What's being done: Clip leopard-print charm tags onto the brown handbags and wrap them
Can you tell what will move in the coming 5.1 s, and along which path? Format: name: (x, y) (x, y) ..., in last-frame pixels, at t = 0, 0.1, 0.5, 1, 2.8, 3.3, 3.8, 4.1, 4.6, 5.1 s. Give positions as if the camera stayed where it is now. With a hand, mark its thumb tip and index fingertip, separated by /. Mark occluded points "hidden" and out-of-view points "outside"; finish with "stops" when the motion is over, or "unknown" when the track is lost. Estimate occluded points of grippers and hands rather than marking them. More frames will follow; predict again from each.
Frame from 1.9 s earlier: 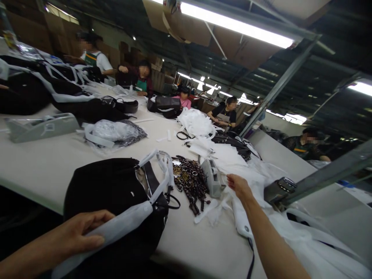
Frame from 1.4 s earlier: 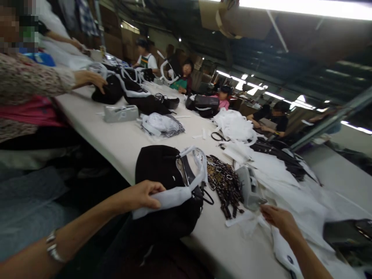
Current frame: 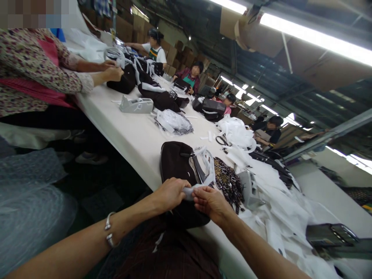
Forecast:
dark brown handbag with white-wrapped handle: (183, 178) (184, 179) (187, 180) (189, 180) (188, 152) (179, 112) (171, 71) stops
short white wrapping strip: hidden hidden hidden hidden hidden (189, 152) (190, 151) (210, 163) stops
left hand: (184, 195)/(193, 192) (184, 195)/(193, 193) (186, 196)/(194, 193) (189, 194)/(194, 188) (194, 130)/(190, 130) unknown
right hand: (194, 189)/(198, 192) (194, 192)/(199, 193) (194, 190)/(200, 198) (192, 197)/(194, 179) unknown

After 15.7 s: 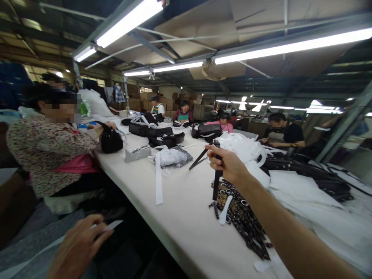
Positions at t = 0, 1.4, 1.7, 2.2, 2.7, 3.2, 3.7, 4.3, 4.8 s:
black shoulder strap with metal clasps: (217, 157) (188, 170) (181, 173) (175, 175) (182, 176) (172, 187) (165, 197) (164, 211) (160, 201)
long white protective sleeve: (61, 240) (148, 257) (149, 262) (148, 266) (146, 266) outside (132, 278) outside (126, 275)
left hand: (118, 226)/(114, 228) (160, 240)/(171, 241) (159, 249)/(171, 251) (159, 254)/(170, 253) (156, 253)/(169, 251) (151, 246)/(167, 248) (149, 235)/(163, 235) (151, 233)/(158, 242) (155, 232)/(159, 237)
right hand: (211, 145)/(209, 146) (183, 136)/(178, 152) (175, 139)/(170, 154) (168, 141)/(162, 155) (167, 148)/(163, 166) (170, 167)/(153, 183) (164, 185)/(153, 187) (165, 191)/(156, 196) (149, 204)/(140, 197)

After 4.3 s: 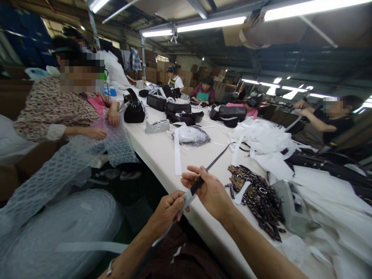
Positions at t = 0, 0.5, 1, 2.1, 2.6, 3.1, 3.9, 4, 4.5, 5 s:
black shoulder strap with metal clasps: (198, 183) (198, 173) (205, 172) (209, 174) (207, 175) (206, 173) (207, 173) (201, 177) (214, 169) (225, 119)
long white protective sleeve: (166, 231) (167, 226) (185, 195) (180, 224) (188, 195) (182, 213) (181, 217) (177, 220) (165, 216) (171, 198)
left hand: (185, 198)/(189, 206) (192, 199)/(192, 203) (193, 192)/(194, 197) (192, 194)/(199, 200) (195, 195)/(194, 191) (197, 195)/(198, 195) (196, 187)/(198, 196) (194, 182)/(196, 192) (173, 199)/(171, 209) (181, 169)/(183, 172)
right hand: (203, 165)/(190, 167) (193, 174)/(180, 166) (201, 173)/(188, 168) (209, 168)/(197, 161) (210, 165)/(198, 162) (207, 166)/(192, 166) (201, 173)/(191, 166) (192, 179)/(183, 174) (257, 129)/(255, 124) (302, 10)/(284, 13)

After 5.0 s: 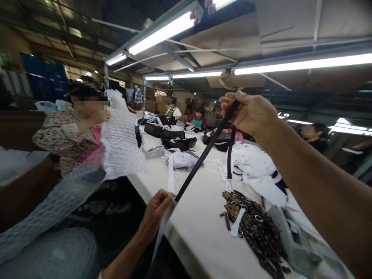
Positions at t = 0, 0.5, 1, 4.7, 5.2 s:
black shoulder strap with metal clasps: (205, 153) (206, 91) (186, 75) (233, 150) (199, 223)
long white protective sleeve: (162, 229) (165, 181) (161, 155) (226, 165) (196, 223)
left hand: (172, 197)/(174, 200) (188, 109)/(184, 117) unknown
right hand: (238, 94)/(229, 95) outside outside unknown

